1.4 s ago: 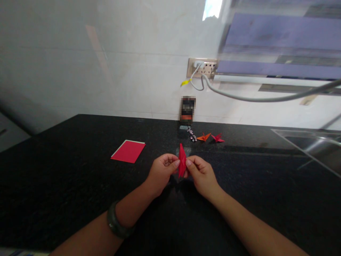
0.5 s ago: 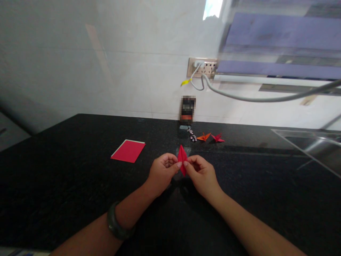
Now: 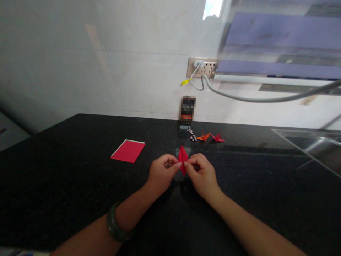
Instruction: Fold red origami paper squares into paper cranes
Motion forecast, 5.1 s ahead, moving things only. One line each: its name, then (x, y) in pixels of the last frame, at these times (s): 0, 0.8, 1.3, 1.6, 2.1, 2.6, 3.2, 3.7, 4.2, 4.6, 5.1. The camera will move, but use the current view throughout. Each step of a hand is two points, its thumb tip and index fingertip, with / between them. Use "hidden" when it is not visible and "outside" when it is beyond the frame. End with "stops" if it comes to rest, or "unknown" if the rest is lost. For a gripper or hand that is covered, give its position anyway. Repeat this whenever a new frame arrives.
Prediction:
right hand: (187, 163)/(187, 167) (186, 165)/(182, 166) (185, 166)/(181, 166) (187, 165)/(183, 166) (185, 167)/(180, 167) (186, 166)/(185, 163) (186, 165)/(183, 171) (184, 164)/(183, 166) (183, 164)/(185, 163) (183, 162)/(183, 162) (184, 163)/(186, 168)

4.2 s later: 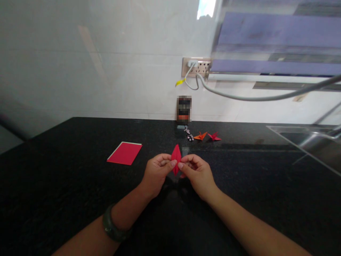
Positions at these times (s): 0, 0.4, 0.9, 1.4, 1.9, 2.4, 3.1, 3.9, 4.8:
partly folded red origami paper: (176, 159) (175, 160) (177, 160) (176, 162) (176, 161) (175, 159) (175, 159) (175, 160) (174, 167)
left hand: (177, 162)/(174, 160) (175, 160)/(177, 162) (179, 164)/(181, 164) (178, 165)/(177, 167) (181, 166)/(181, 167) (177, 163)/(176, 168) stops
right hand: (179, 164)/(182, 163) (179, 162)/(179, 162) (180, 163)/(183, 168) (181, 162)/(181, 167) (184, 166)/(182, 172) (183, 166)/(180, 169) (182, 167)/(180, 169) (183, 166)/(180, 169) (178, 166)/(179, 172)

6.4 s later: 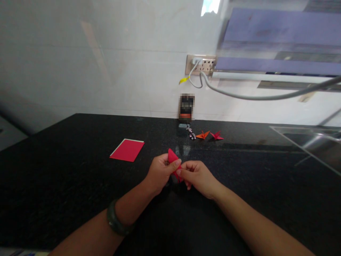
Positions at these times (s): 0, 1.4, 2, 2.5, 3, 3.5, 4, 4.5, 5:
partly folded red origami paper: (175, 164) (175, 163) (175, 162) (174, 162) (175, 162) (177, 159) (183, 170) (183, 168) (180, 162)
left hand: (183, 161)/(179, 166) (180, 157)/(177, 165) (181, 157)/(177, 165) (179, 157)/(176, 164) (180, 158)/(177, 164) (181, 162)/(182, 167) (186, 171)/(183, 177) (187, 170)/(182, 177) (184, 163)/(185, 169)
right hand: (176, 172)/(182, 178) (176, 169)/(178, 177) (175, 174)/(178, 178) (174, 178)/(180, 181) (175, 173)/(179, 177) (178, 168)/(181, 160) (180, 166)/(182, 171) (182, 165)/(184, 162) (186, 157)/(190, 158)

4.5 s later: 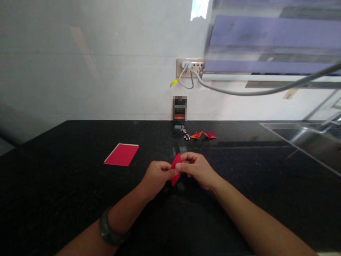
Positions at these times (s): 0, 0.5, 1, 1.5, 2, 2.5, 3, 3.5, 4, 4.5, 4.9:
partly folded red origami paper: (176, 169) (174, 163) (175, 163) (177, 163) (176, 162) (177, 162) (176, 160) (174, 162) (176, 161) (170, 156) (175, 161)
left hand: (181, 171)/(177, 178) (178, 164)/(179, 170) (180, 168)/(179, 170) (179, 166)/(180, 167) (178, 165)/(180, 169) (174, 160)/(180, 167) (177, 162)/(179, 164) (177, 164)/(175, 171) (178, 164)/(176, 162) (176, 162)/(178, 161) (177, 163)/(176, 164)
right hand: (176, 166)/(177, 162) (179, 158)/(183, 158) (177, 164)/(179, 161) (178, 165)/(174, 161) (180, 167)/(172, 166) (183, 165)/(174, 166) (179, 161)/(179, 155) (176, 163)/(178, 164) (178, 160)/(181, 165) (177, 165)/(172, 163) (176, 162)/(179, 163)

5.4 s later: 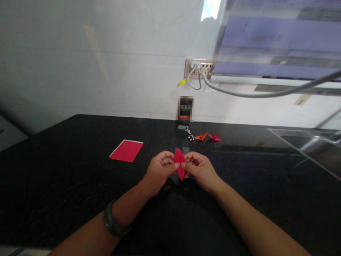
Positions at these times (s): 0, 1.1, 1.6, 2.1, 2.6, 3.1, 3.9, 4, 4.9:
left hand: (181, 164)/(176, 160) (183, 165)/(181, 164) (183, 167)/(180, 170) (186, 168)/(184, 175) (185, 173)/(181, 181) (179, 159)/(178, 167) (178, 158)/(178, 170) (178, 158)/(179, 170) (178, 161)/(177, 158)
right hand: (180, 165)/(182, 162) (182, 160)/(181, 163) (179, 163)/(181, 167) (183, 158)/(186, 165) (181, 160)/(184, 168) (182, 160)/(185, 170) (182, 162)/(180, 167) (182, 162)/(181, 167) (185, 162)/(183, 165)

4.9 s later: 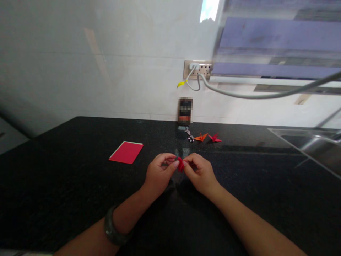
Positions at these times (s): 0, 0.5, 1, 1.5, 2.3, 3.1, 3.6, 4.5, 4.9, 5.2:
partly folded red origami paper: (181, 164) (181, 162) (181, 160) (179, 164) (182, 173) (181, 171) (179, 167) (175, 165) (175, 170) (175, 172)
left hand: (178, 163)/(177, 159) (177, 164)/(180, 165) (176, 164)/(179, 165) (183, 171)/(181, 157) (180, 167)/(179, 175) (180, 166)/(178, 174) (178, 164)/(178, 172) (174, 157)/(176, 168) (176, 159)/(176, 169) (177, 158)/(179, 169)
right hand: (185, 163)/(183, 167) (184, 165)/(183, 168) (183, 163)/(183, 164) (183, 164)/(180, 166) (181, 165)/(184, 171) (179, 164)/(184, 174) (177, 170)/(181, 177) (181, 163)/(179, 176) (177, 170)/(177, 170) (179, 170)/(177, 170)

